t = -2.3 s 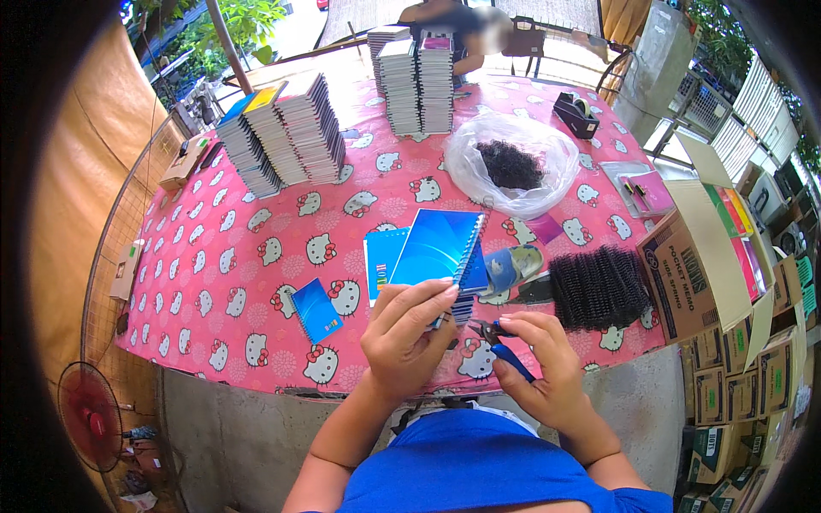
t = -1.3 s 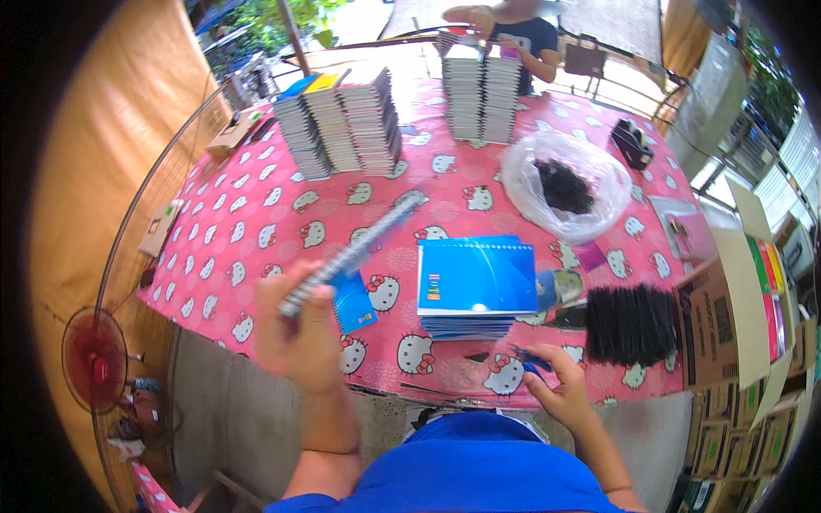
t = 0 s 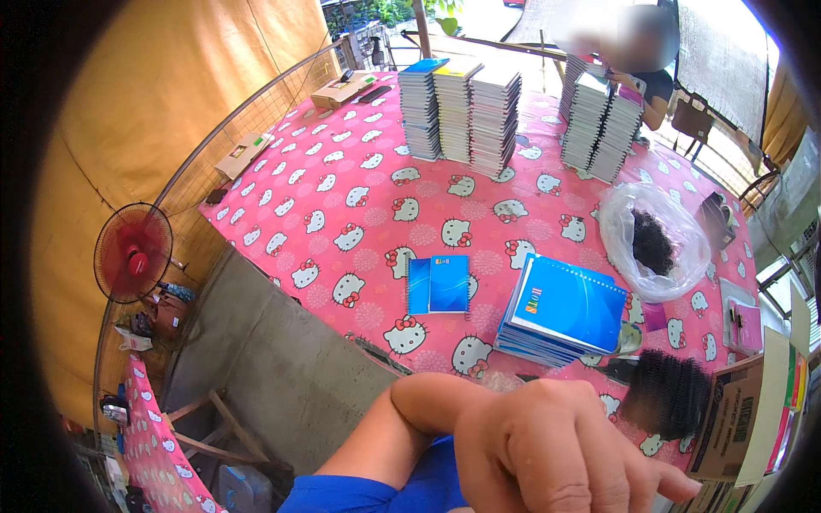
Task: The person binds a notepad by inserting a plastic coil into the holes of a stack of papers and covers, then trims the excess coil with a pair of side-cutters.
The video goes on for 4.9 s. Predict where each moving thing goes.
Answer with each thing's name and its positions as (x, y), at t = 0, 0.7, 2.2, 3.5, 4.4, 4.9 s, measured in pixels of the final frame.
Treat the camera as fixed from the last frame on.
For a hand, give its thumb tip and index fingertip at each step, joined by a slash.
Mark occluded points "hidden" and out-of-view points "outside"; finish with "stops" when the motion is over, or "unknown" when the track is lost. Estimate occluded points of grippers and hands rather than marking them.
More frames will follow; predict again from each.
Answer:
blue and grey rubber slipper: (629, 339) (629, 339) (629, 339) (629, 339) (650, 264) (695, 277)
blue notepad: (568, 304) (568, 304) (594, 294) (585, 295) (588, 298) (595, 296)
black plastic coil: hidden hidden (665, 323) (643, 310) (666, 328) (624, 300)
left hand: outside (657, 487)/(697, 460) (610, 299)/(614, 279) (610, 307)/(616, 289) (601, 299)/(603, 273) (595, 292)/(604, 252)

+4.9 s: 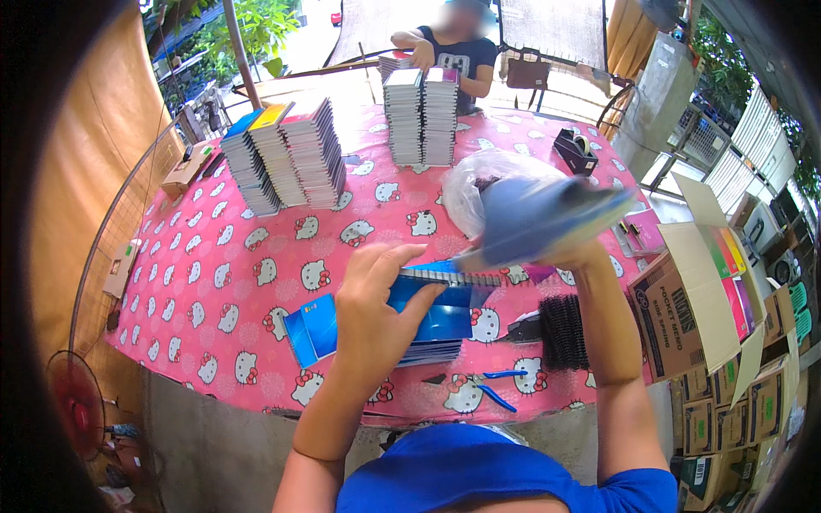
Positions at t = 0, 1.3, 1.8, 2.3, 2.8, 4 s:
blue-handled side-cutters: (491, 385) (488, 382) (456, 361) (455, 391) (469, 389) (469, 389)
blue and grey rubber slipper: (545, 221) (493, 302) stops
blue notepad: (434, 286) (409, 291) (408, 293) (298, 304) (315, 327) (310, 338)
blue notepad: (439, 323) (439, 323) (439, 323) (439, 323) (439, 323) (423, 276)
black plastic coil: (462, 278) (438, 291) (441, 291) (317, 300) hidden hidden
left hand: (431, 283)/(418, 244) (437, 338)/(422, 330) (434, 343)/(426, 335) (280, 319)/(281, 332) (351, 319)/(303, 302) (431, 255)/(425, 242)
right hand: (512, 239)/(499, 211) (486, 397)/(496, 362) (461, 383)/(464, 354) (462, 397)/(465, 376) (592, 309)/(608, 307) (519, 274)/(517, 261)

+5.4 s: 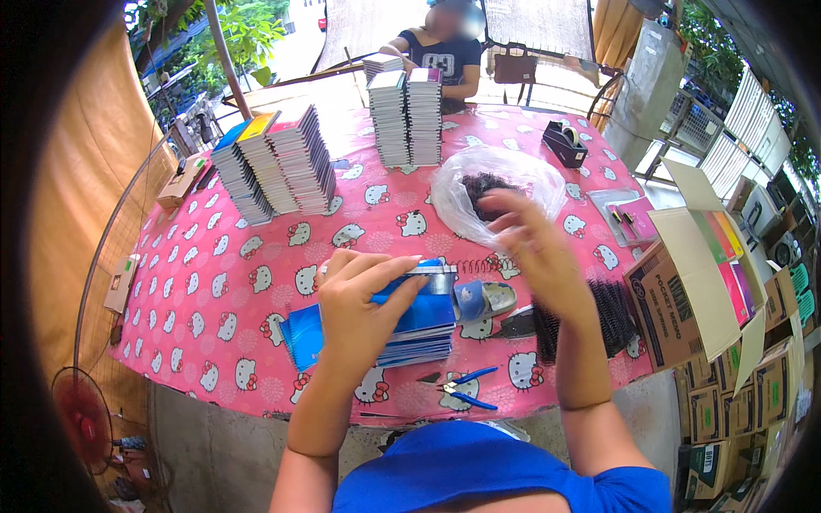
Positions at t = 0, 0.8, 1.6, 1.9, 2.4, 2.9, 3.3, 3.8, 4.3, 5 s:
blue-handled side-cutters: (463, 387) (463, 387) (463, 387) (463, 387) (474, 388) (449, 361) (464, 379) (473, 385) stops
blue and grey rubber slipper: (482, 301) (467, 220) (423, 226) (502, 261) (493, 292) stops
blue notepad: (413, 281) (421, 273) (418, 286) (425, 278) (395, 292) (400, 292) (302, 282) (320, 326) stops
blue notepad: (427, 312) (427, 312) (427, 312) (427, 312) (427, 312) (427, 312) (427, 312) (427, 312) (405, 280) (419, 289)
black plastic coil: (485, 267) (485, 272) (421, 271) (431, 261) (424, 289) (432, 291) (285, 278) hidden hidden hidden
black plastic coil: hidden hidden hidden hidden hidden hidden hidden hidden (584, 270) (496, 281)
left hand: (414, 280)/(410, 255) (428, 274)/(413, 242) (369, 281)/(354, 248) (378, 279)/(365, 256) (415, 338)/(411, 330) (420, 339)/(418, 331) (255, 305)/(244, 287) (305, 276)/(302, 263) (418, 257)/(415, 247) (437, 290)/(431, 274)
right hand: (494, 242)/(497, 217) (500, 241)/(483, 207) (456, 240)/(447, 213) (504, 275)/(508, 253) (471, 402)/(475, 374) (449, 384)/(456, 348) (456, 394)/(462, 368) (584, 299)/(597, 301) (572, 272)/(573, 261) (482, 293)/(469, 279)

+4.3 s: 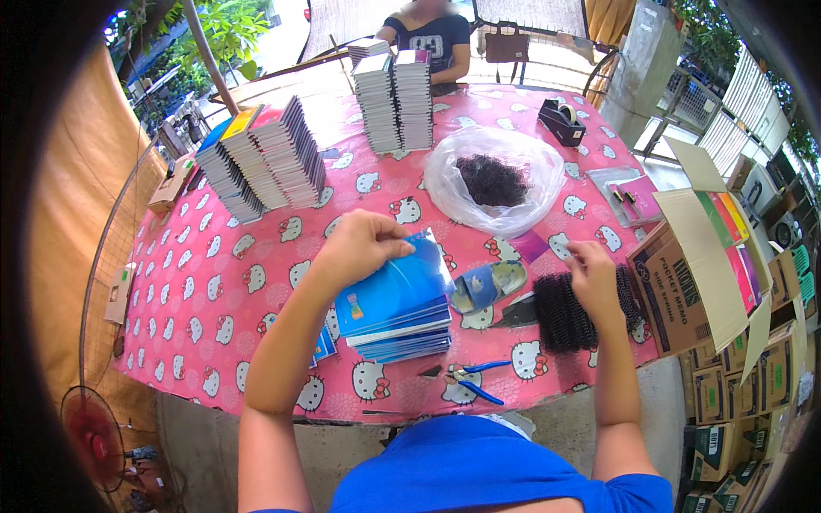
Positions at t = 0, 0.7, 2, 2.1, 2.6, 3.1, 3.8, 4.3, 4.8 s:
blue-handled side-cutters: (472, 377) (472, 377) (472, 377) (472, 377) (472, 377) (472, 377) (472, 377) (482, 378) (454, 384)
blue and grey rubber slipper: (488, 285) (488, 285) (558, 213) (467, 220) (481, 175) (426, 222) (489, 248) (467, 290) (467, 290)
blue notepad: (391, 282) (402, 297) (400, 280) (407, 279) (393, 287) (378, 298) (383, 290) (385, 295) (388, 299)
black plastic coil: (584, 256) (490, 277) (495, 280) (495, 262) (413, 259) (435, 274) (417, 252) (423, 288) (433, 286)
left hand: (408, 253)/(405, 242) (427, 289)/(419, 273) (426, 272)/(404, 256) (426, 272)/(403, 253) (377, 269)/(357, 243) (369, 273)/(348, 247) (367, 272)/(351, 257) (425, 337)/(408, 332) (416, 344)/(413, 342)
right hand: (572, 259)/(573, 247) (475, 290)/(461, 275) (507, 239)/(489, 206) (500, 237)/(479, 213) (471, 218)/(452, 192) (464, 233)/(437, 202) (500, 254)/(498, 238) (476, 386)/(479, 358) (461, 380)/(445, 372)

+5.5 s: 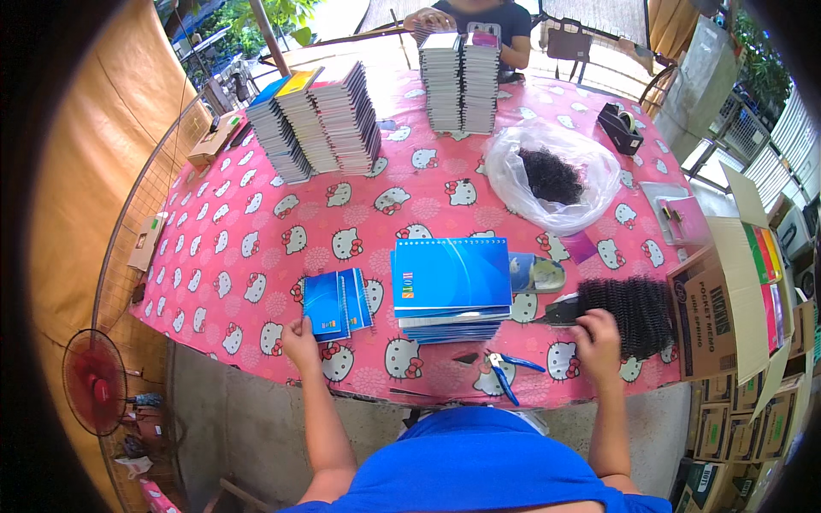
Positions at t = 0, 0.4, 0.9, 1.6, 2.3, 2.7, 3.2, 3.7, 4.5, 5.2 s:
blue and grey rubber slipper: (536, 274) (536, 274) (536, 274) (536, 274) (536, 274) (536, 274) (536, 274) (536, 274) (586, 198) (514, 211)
blue notepad: (452, 273) (452, 273) (452, 268) (482, 280) (478, 278) (471, 280) (466, 280) (467, 291) (469, 282) (459, 285)
black plastic coil: hidden hidden (642, 272) (558, 268) (554, 269) (556, 274) (538, 274) (547, 289) (537, 281) (488, 272)
left hand: (301, 314)/(297, 318) (397, 224)/(386, 200) (469, 240)/(470, 231) (469, 272)/(478, 258) (490, 273)/(488, 254) (487, 276)/(484, 257) (484, 286)/(480, 270) (482, 291)/(478, 279) (486, 276)/(472, 250) (420, 276)/(404, 238)
right hand: (578, 330)/(586, 321) (651, 305)/(660, 310) (632, 272)/(635, 265) (542, 278)/(546, 254) (535, 265)/(526, 258) (524, 280)/(524, 249) (503, 285)/(520, 267) (555, 232)/(559, 223) (564, 228)/(562, 196) (502, 223)/(497, 187)

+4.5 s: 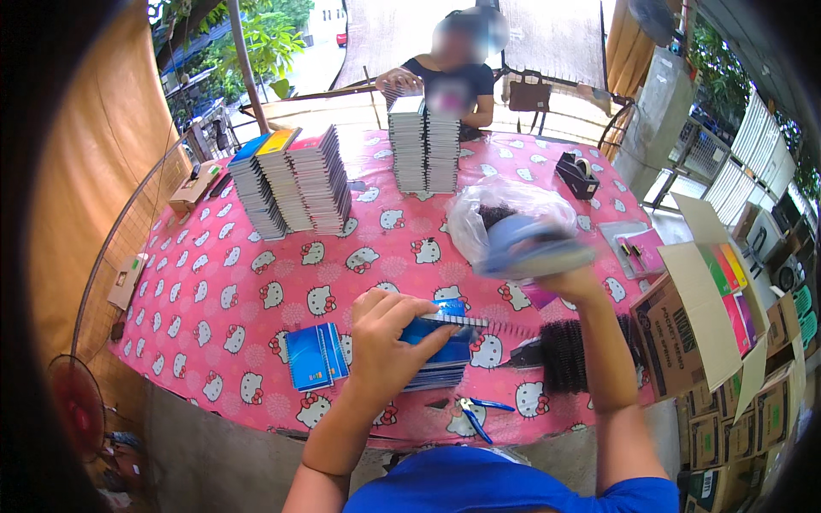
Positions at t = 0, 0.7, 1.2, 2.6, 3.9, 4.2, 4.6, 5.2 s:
blue and grey rubber slipper: (530, 249) (461, 268) (491, 331) (503, 330) stops
blue notepad: (428, 330) (417, 334) (382, 309) (428, 325) (306, 354) (319, 353) stops
blue notepad: hidden (422, 343) (422, 343) (422, 343) (422, 343) (422, 343) (415, 333) (433, 327)
black plastic coil: (490, 326) (447, 321) (400, 295) (451, 320) hidden hidden hidden hidden
black plastic coil: hidden hidden hidden hidden hidden (627, 332) (635, 308) (508, 310)
left hand: (445, 325)/(430, 303) (387, 327)/(372, 294) (382, 324)/(371, 317) (426, 376)/(443, 363) (317, 336)/(313, 312) (383, 288)/(377, 245) (437, 305)/(434, 291) (445, 322)/(445, 304)
right hand: (514, 277)/(511, 249) (458, 277)/(452, 246) (501, 356)/(505, 330) (470, 430)/(469, 397) (586, 329)/(600, 321) (618, 332)/(631, 327) (628, 312)/(632, 300) (493, 317)/(491, 297)

